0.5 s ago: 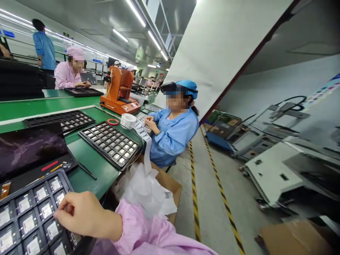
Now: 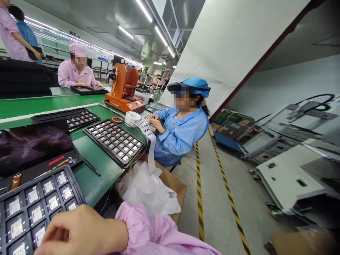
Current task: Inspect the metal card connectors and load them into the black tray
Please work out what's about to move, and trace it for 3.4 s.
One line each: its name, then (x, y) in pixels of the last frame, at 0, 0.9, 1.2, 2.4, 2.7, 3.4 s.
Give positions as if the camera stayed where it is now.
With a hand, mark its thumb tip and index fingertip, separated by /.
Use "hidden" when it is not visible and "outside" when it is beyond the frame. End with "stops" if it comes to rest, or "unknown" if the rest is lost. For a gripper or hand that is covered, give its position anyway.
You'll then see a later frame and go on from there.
small metal card connector: hidden (37, 252) (37, 251) (38, 247) (39, 248) (42, 243)
right hand: outside/(48, 245) (44, 243)/outside (44, 241)/(52, 254) (47, 238)/(54, 250) (45, 240)/(55, 249) (36, 254)/(54, 251)

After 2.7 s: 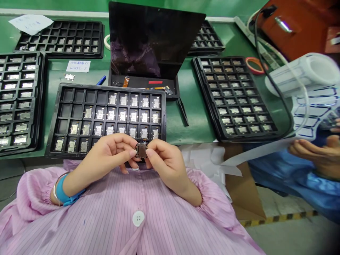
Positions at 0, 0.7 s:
right hand: (146, 149)/(150, 161) (136, 151)/(145, 159)

